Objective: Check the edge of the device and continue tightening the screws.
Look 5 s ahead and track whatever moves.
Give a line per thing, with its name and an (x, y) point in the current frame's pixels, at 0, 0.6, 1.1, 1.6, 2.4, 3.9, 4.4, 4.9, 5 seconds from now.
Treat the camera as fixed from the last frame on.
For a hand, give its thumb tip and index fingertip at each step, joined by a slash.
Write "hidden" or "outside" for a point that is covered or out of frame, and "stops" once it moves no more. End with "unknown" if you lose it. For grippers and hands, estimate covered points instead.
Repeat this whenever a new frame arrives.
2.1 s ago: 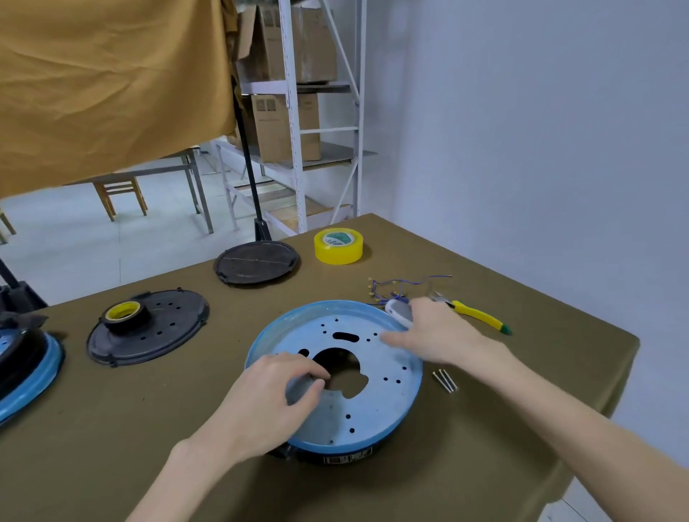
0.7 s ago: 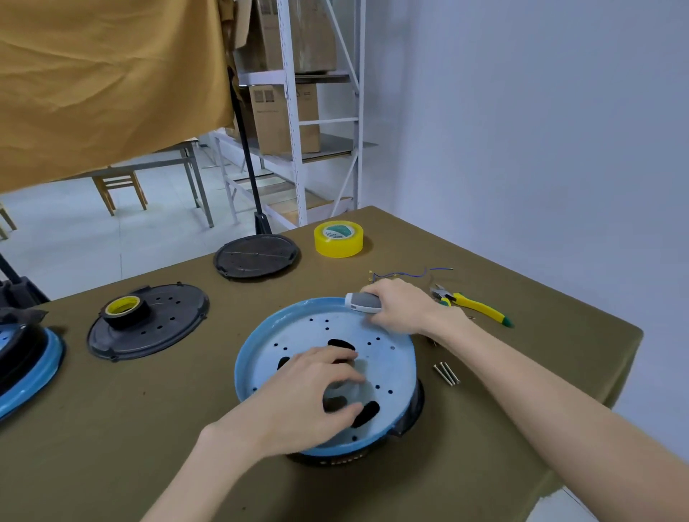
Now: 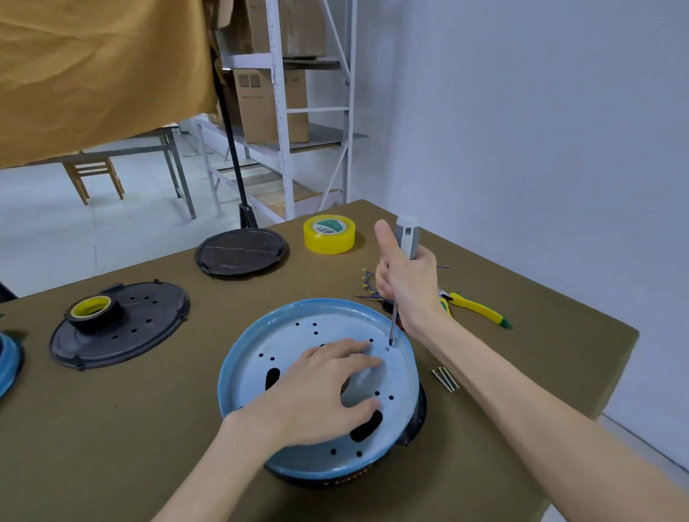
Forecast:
blue perforated metal plate: (319, 385) (318, 386) (320, 385) (299, 332) (311, 323) (351, 257) (309, 253) (288, 317) (288, 319)
black plastic ring housing: (344, 476) (345, 477) (335, 476) (308, 400) (318, 382) (339, 302) (295, 296) (246, 369) (242, 371)
gray and white screwdriver: (403, 271) (403, 273) (381, 276) (361, 277) (322, 291) (415, 234) (376, 222) (312, 225) (305, 228)
left hand: (380, 395)/(385, 348) (380, 395)/(385, 351) (413, 445)/(399, 372) (270, 393)/(274, 345) (290, 359)/(288, 395) (343, 302)/(300, 267) (251, 284)/(227, 288) (211, 287)/(218, 283) (208, 292)/(220, 288)
right hand: (378, 221)/(392, 266) (376, 223)/(390, 271) (363, 240)/(368, 269) (327, 259)/(353, 235) (281, 273)/(326, 289) (407, 212)/(413, 233) (369, 196)/(370, 217) (308, 191)/(311, 218) (299, 196)/(304, 222)

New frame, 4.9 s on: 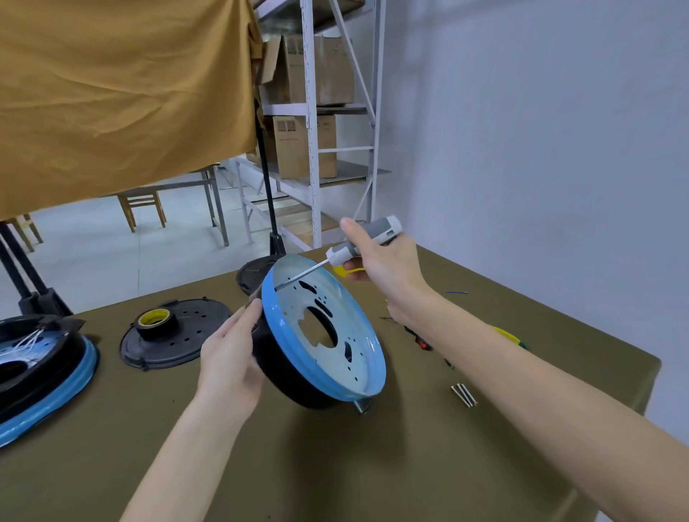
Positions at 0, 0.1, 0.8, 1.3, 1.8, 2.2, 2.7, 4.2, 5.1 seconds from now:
blue perforated metal plate: (324, 327) (324, 328) (373, 381) (375, 385) (396, 404) stops
black plastic ring housing: (289, 369) (284, 371) (369, 457) (377, 465) (397, 490) (396, 495) (396, 495) (399, 495) (446, 494)
gray and white screwdriver: (347, 250) (341, 253) (334, 295) (318, 293) (326, 305) (328, 305) (335, 304) (329, 309) (327, 301)
small metal screw: hidden hidden (311, 350) (310, 350) (321, 369) (321, 372) (320, 370) stops
left hand: (264, 298)/(268, 296) (260, 303)/(269, 300) (310, 338)/(326, 359) (305, 338)/(325, 353) (318, 370)/(328, 400) (319, 370)/(327, 400) (318, 368)/(327, 394) (317, 369)/(320, 398) (316, 367)/(331, 395)
right hand: (345, 223)/(346, 245) (338, 227)/(340, 248) (314, 261)/(344, 261) (305, 280)/(310, 269) (314, 295)/(322, 282) (320, 295)/(323, 279) (330, 294)/(321, 271) (293, 277)/(330, 264) (304, 275)/(321, 263)

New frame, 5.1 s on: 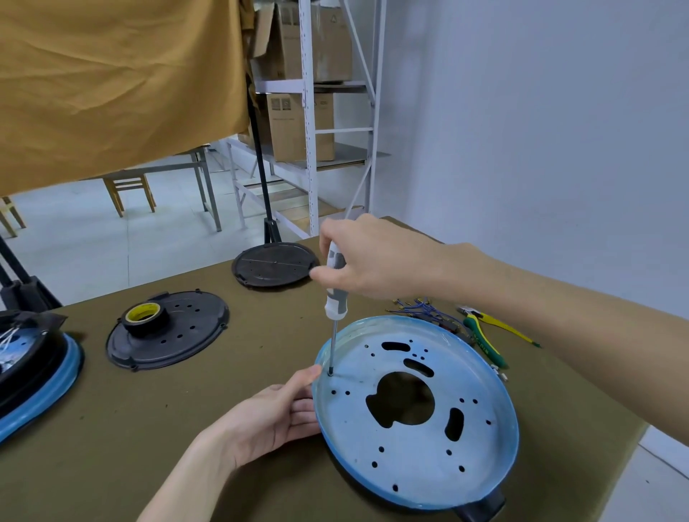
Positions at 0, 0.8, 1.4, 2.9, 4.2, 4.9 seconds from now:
black plastic ring housing: (468, 508) (471, 507) (474, 503) (486, 499) (466, 502) (471, 500)
gray and white screwdriver: (337, 299) (346, 301) (334, 300) (342, 307) (484, 299) (507, 341)
right hand: (311, 270)/(329, 257) (310, 277)/(339, 264) (319, 283)/(325, 273) (309, 282)/(345, 267) (474, 302)/(486, 303) (399, 324)/(399, 331)

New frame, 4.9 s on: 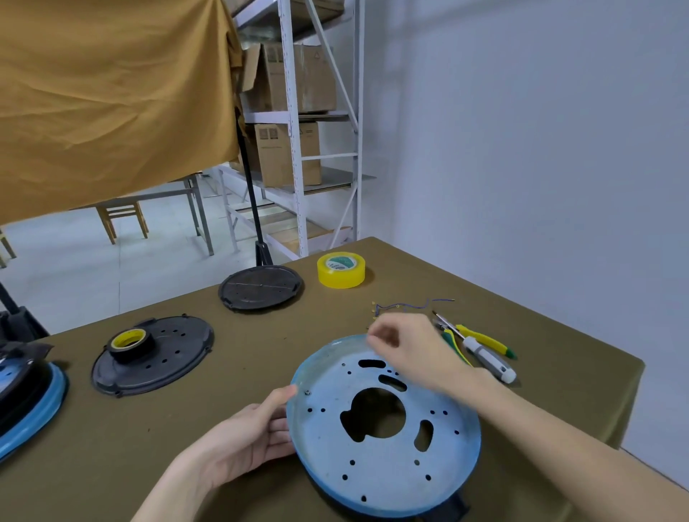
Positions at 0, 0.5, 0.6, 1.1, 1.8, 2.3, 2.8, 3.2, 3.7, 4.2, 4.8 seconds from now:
blue perforated metal plate: (383, 423) (387, 423) (388, 423) (387, 424) (389, 425) (388, 423) (388, 424) (387, 424) (384, 422) (361, 404) (361, 402)
black plastic ring housing: (441, 510) (444, 512) (446, 512) (448, 514) (460, 512) (460, 508) (460, 509) (457, 510) (442, 509) (368, 489) (371, 485)
small metal screw: (307, 393) hidden hidden hidden hidden (307, 391) (330, 378) (349, 368) (373, 355) hidden hidden
left hand: (301, 391)/(318, 416) (298, 386)/(314, 412) (300, 386)/(316, 412) (299, 387)/(314, 413) (297, 386)/(311, 412) (298, 387)/(313, 413) (298, 388)/(314, 415) (299, 387)/(315, 414) (300, 389)/(314, 414) (287, 389)/(301, 409) (287, 386)/(301, 405)
right hand: (372, 340)/(372, 347) (307, 383)/(316, 389) (307, 383)/(314, 391) (310, 386)/(303, 391) (298, 389)/(306, 383) (307, 384)/(301, 385) (301, 385)/(306, 389) (304, 381)/(312, 391) (355, 333)/(352, 337) (465, 375)/(468, 376) (450, 374)/(448, 383)

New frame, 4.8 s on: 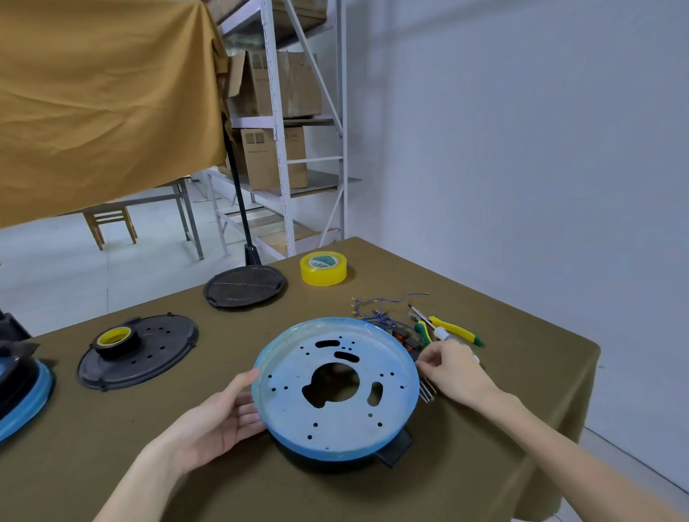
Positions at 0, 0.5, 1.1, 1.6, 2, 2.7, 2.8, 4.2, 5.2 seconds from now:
blue perforated metal plate: (335, 387) (346, 381) (353, 377) (357, 374) (357, 375) (346, 391) (346, 392) (336, 401) (289, 401)
black plastic ring housing: (344, 465) (343, 455) (328, 449) (326, 448) (327, 455) (340, 474) stops
left hand: (263, 373)/(279, 392) (260, 394)/(279, 391) (267, 387)/(285, 384) (271, 385)/(287, 380) (262, 388)/(272, 393) (256, 397)/(267, 390) (255, 397)/(261, 398) (338, 393)/(344, 376) (304, 452)/(303, 447)
right hand: (419, 360)/(417, 369) (396, 346)/(390, 338) (399, 345)/(388, 335) (400, 346)/(389, 338) (397, 346)/(385, 340) (394, 346)/(381, 336) (394, 345)/(381, 333) (434, 371)/(429, 372) (380, 363)/(380, 382)

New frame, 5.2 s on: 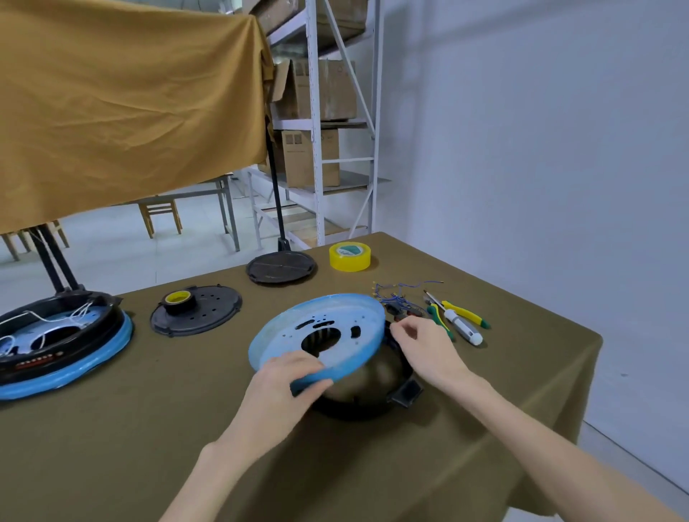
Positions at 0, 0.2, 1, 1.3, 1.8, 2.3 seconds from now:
blue perforated metal plate: (318, 338) (269, 291) (305, 313) stops
black plastic ring housing: (361, 387) (349, 365) (366, 340) (347, 367) (337, 380) (321, 354)
left hand: (326, 379)/(326, 376) (250, 300)/(258, 308) (280, 333)/(276, 350) (293, 336)/(298, 348) (281, 375)/(275, 362) (324, 284)/(308, 263)
right hand: (391, 324)/(390, 339) (357, 380)/(371, 385) (365, 374)/(396, 376) (351, 419)/(380, 413) (382, 368)/(386, 334) (360, 294)/(327, 317)

